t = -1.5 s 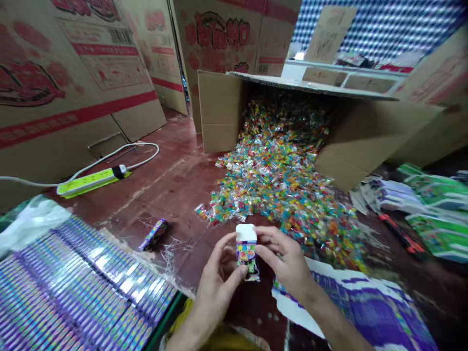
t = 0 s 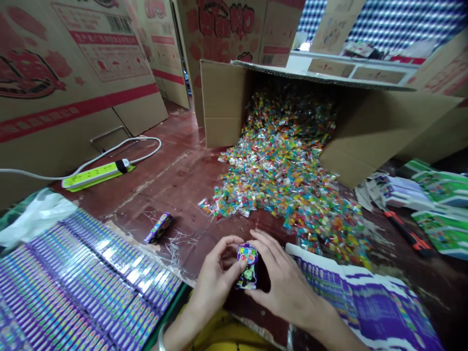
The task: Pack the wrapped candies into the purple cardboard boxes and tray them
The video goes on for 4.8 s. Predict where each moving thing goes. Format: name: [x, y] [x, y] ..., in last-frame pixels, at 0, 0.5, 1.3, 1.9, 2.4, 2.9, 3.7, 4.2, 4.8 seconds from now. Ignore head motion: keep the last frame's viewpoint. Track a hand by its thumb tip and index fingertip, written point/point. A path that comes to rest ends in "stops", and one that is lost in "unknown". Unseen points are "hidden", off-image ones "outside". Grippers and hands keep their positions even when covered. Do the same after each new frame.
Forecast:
small purple candy box: [247, 267] [140, 219] [155, 222] stops
small purple candy box: hidden hidden [288, 269] [283, 289] [273, 297] [261, 269] [260, 282] [261, 285] [230, 268]
left hand: [249, 261]/[245, 245] [137, 212]/[144, 204] [284, 293]/[279, 263] [287, 296]/[281, 283] [285, 330]/[294, 294] [261, 266]/[256, 258] [257, 273]/[248, 258] [256, 281]/[255, 253] [226, 259]/[214, 253]
right hand: [256, 286]/[249, 245] [268, 264]/[264, 231] [296, 244]/[290, 245] [301, 254]/[296, 259] [290, 317]/[287, 318] [272, 264]/[273, 281] [270, 263]/[270, 258] [262, 257]/[270, 265] [245, 216]/[241, 217]

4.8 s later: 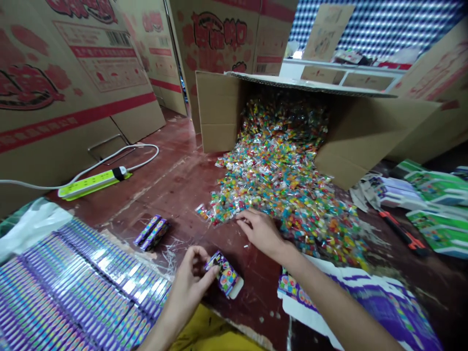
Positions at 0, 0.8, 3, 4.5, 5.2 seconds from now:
small purple candy box: [225, 274] [221, 261] [264, 281] [145, 233] [146, 231]
clear-wrapped colorful candy: [239, 215] [243, 225] hidden hidden hidden
left hand: [221, 264]/[210, 259] [218, 264]/[225, 258] [262, 287]/[256, 254] [148, 225]/[156, 220] [239, 278]/[234, 249]
right hand: [241, 220]/[236, 221] [250, 224]/[257, 229] [254, 257]/[261, 264] [150, 257]/[167, 228] [280, 236]/[274, 242]

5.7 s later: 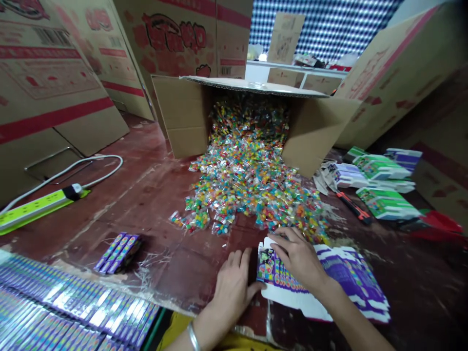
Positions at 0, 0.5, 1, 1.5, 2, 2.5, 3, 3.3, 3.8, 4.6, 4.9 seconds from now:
small purple candy box: [266, 264] [247, 282] [235, 299] [230, 274] [235, 275] [233, 286] [227, 290] [224, 290] [222, 294] [210, 309] [196, 288]
left hand: [261, 286]/[252, 253] [247, 287]/[252, 269] [245, 300]/[252, 293] [233, 270]/[232, 267] [232, 276]/[225, 252] [228, 278]/[221, 265] [222, 280]/[217, 262] [221, 280]/[222, 254] [219, 282]/[221, 254] [206, 289]/[199, 277] [189, 293]/[192, 279]
right hand: [276, 243]/[268, 239] [264, 252]/[257, 242] [257, 305]/[255, 298] [238, 272]/[234, 267] [241, 266]/[237, 250] [239, 260]/[240, 257] [224, 259]/[233, 262] [225, 254]/[233, 263] [223, 258]/[230, 265] [218, 327]/[197, 266] [217, 232]/[214, 225]

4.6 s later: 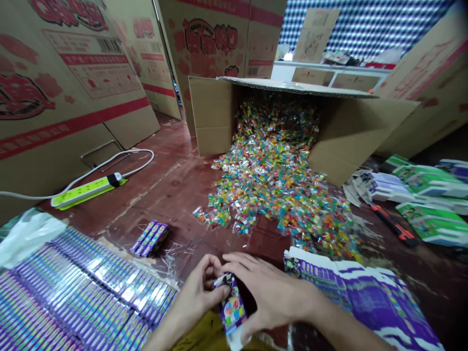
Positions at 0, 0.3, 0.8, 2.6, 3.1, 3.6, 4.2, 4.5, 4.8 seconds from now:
small purple candy box: [233, 306] [218, 282] [232, 267] hidden hidden [216, 264] [143, 240] stops
left hand: [230, 286]/[222, 273] [213, 287]/[215, 273] [233, 275]/[233, 266] unknown
right hand: [242, 326]/[222, 262] [239, 231]/[235, 224] [244, 224]/[248, 226] unknown

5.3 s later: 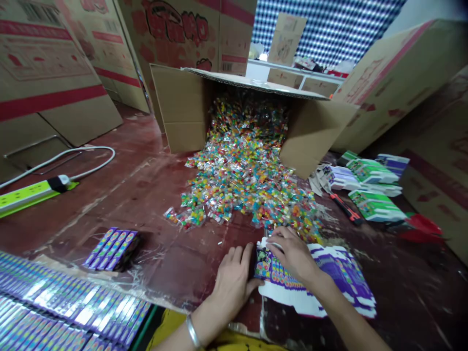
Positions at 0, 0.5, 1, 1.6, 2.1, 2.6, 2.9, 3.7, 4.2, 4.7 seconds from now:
small purple candy box: [263, 262] [270, 265] [236, 284] [224, 274] [224, 274] [223, 281] [219, 287] [213, 289] [185, 294] [187, 265]
clear-wrapped colorful candy: hidden hidden hidden hidden hidden hidden hidden hidden [195, 218] [208, 235]
left hand: [261, 282]/[254, 245] [263, 280]/[254, 265] [237, 284]/[248, 260] [226, 264]/[228, 263] [218, 268]/[210, 248] [221, 274]/[218, 261] [219, 273]/[208, 264] [212, 273]/[212, 259] [178, 280]/[174, 271] [188, 275]/[185, 268]
right hand: [270, 243]/[266, 243] [276, 240]/[273, 244] [254, 278]/[242, 251] [231, 274]/[229, 271] [231, 265]/[227, 246] [231, 261]/[229, 261] [224, 267]/[221, 264] [214, 275]/[212, 268] [194, 240]/[193, 223] [209, 227]/[210, 229]

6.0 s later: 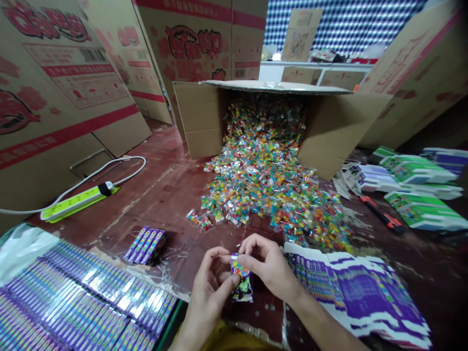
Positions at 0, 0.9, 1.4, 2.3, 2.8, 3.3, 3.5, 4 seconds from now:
small purple candy box: [147, 246] [147, 246] [156, 248] [154, 245] stops
small purple candy box: [241, 278] [209, 267] [133, 247] [136, 242] stops
small purple candy box: [286, 270] [286, 270] [286, 270] [286, 270] [287, 268] [270, 276] [259, 276] [241, 280]
left hand: [240, 273]/[227, 254] [212, 263]/[210, 249] [134, 238]/[134, 232] [274, 296]/[266, 259] [280, 287]/[274, 254] [274, 275]/[270, 272] [262, 277]/[270, 256] [250, 277]/[255, 275]
right hand: [239, 259]/[246, 258] [217, 289]/[207, 249] [158, 271]/[171, 236] [291, 237]/[285, 241] [296, 246]/[290, 241] [287, 245]/[283, 251] [282, 256]/[270, 239] [261, 284]/[254, 269]

